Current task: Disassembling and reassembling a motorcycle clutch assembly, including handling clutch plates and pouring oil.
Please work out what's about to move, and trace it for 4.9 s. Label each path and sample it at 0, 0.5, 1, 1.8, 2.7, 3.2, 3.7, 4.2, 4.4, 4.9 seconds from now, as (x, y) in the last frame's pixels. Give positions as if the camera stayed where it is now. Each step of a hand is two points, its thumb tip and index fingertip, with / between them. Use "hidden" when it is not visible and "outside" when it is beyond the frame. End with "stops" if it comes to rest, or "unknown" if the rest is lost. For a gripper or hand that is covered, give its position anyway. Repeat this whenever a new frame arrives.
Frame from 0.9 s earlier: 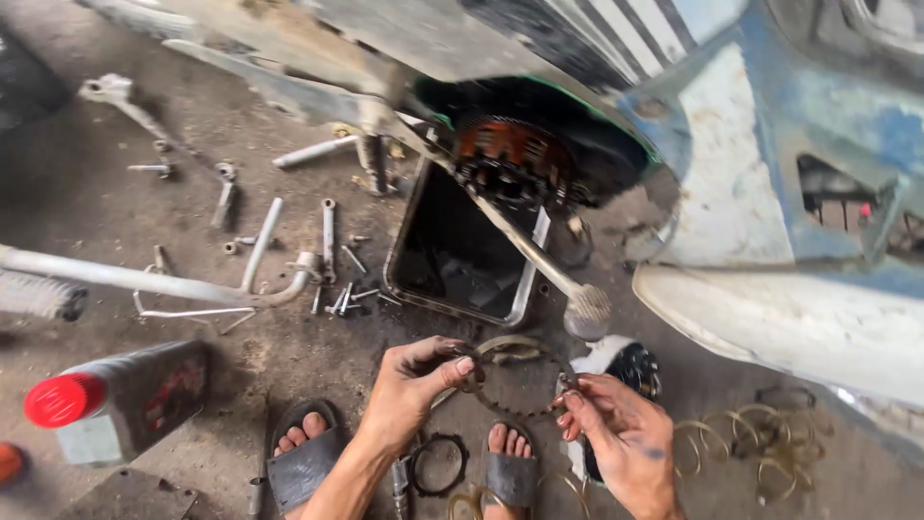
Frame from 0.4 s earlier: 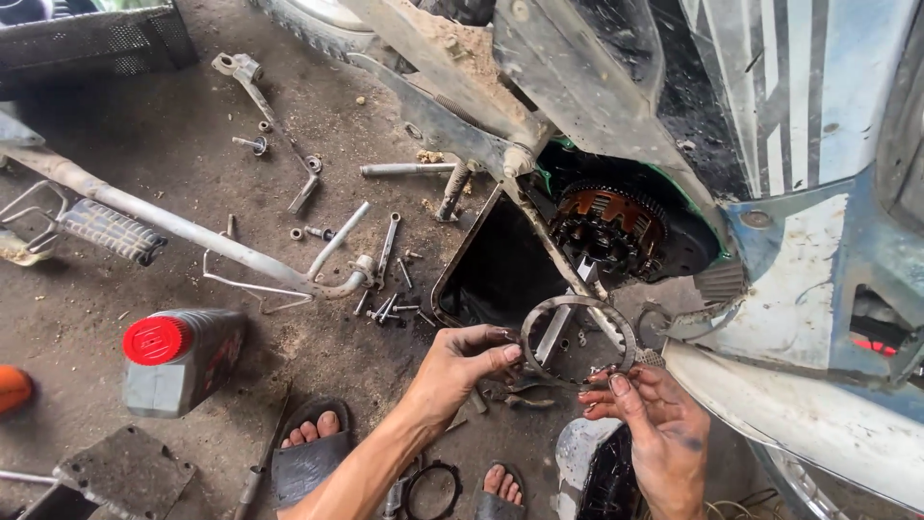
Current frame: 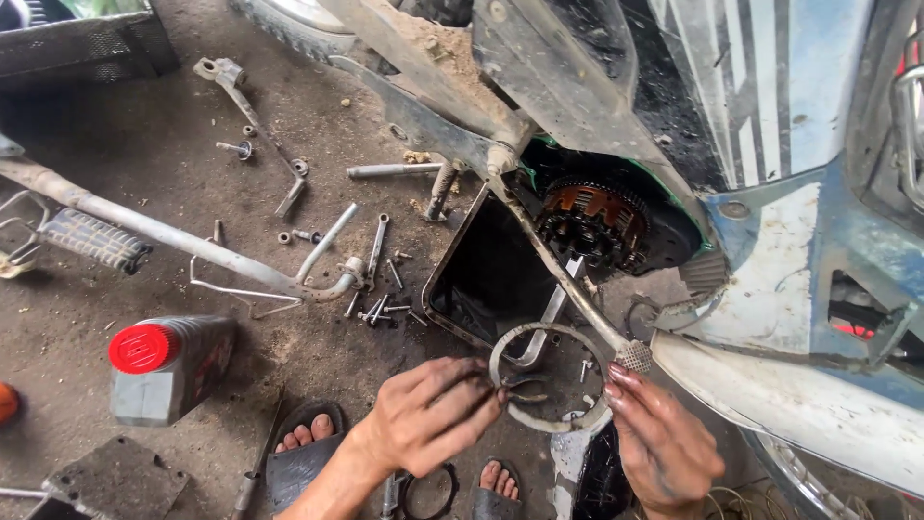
steel clutch plate with inner teeth: (552, 377) (572, 383) (559, 331) (584, 248) (588, 249) hidden hidden hidden hidden hidden
dark clutch friction plate: hidden hidden hidden hidden hidden hidden (617, 474) (686, 507) (706, 478) (592, 251)
left hand: (499, 402)/(500, 398) (465, 379)/(456, 376) (514, 326)/(516, 312) (542, 241)/(536, 241) (545, 233)/(534, 229) (516, 274)/(504, 262) (467, 422)/(465, 415) (520, 426)/(517, 416) (529, 394)/(534, 376) (539, 241)/(533, 236)
right hand: (607, 399)/(619, 396) (618, 416)/(627, 414) (610, 361)/(613, 344) (622, 276)/(631, 278) (632, 279)/(625, 289) (697, 355)/(697, 364) (589, 487)/(591, 483) outside (771, 515)/outside (633, 284)/(640, 281)

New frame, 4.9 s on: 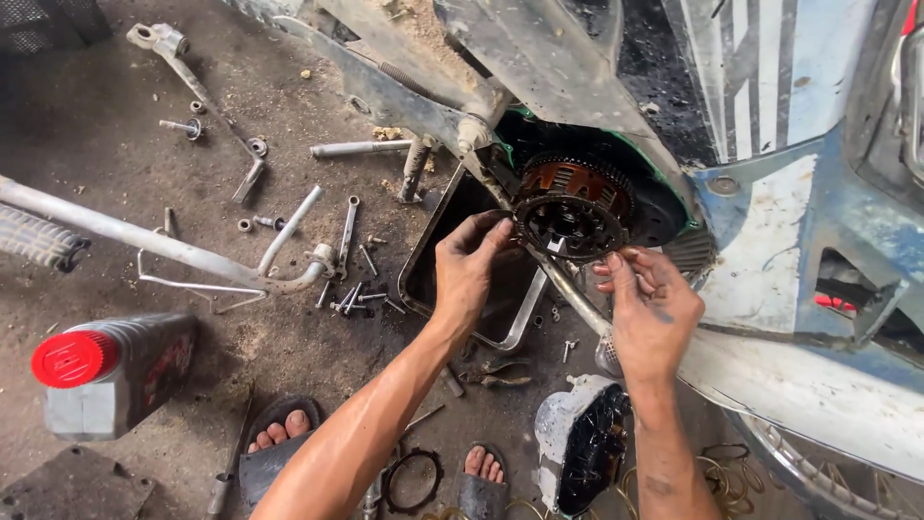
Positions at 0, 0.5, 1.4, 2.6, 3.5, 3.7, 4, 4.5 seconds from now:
left hand: (512, 218)/(507, 213) (514, 215)/(508, 209) (516, 205)/(504, 200) (420, 373)/(421, 371) (449, 410)/(448, 407) (446, 407)/(445, 406) (443, 406)/(443, 405) (439, 404)/(437, 406)
right hand: (612, 263)/(620, 259) (596, 260)/(604, 256) (599, 241)/(596, 256) (607, 469)/(608, 461) (586, 452)/(590, 466) (576, 453)/(575, 462) (577, 458)/(581, 466) (594, 467)/(596, 479)

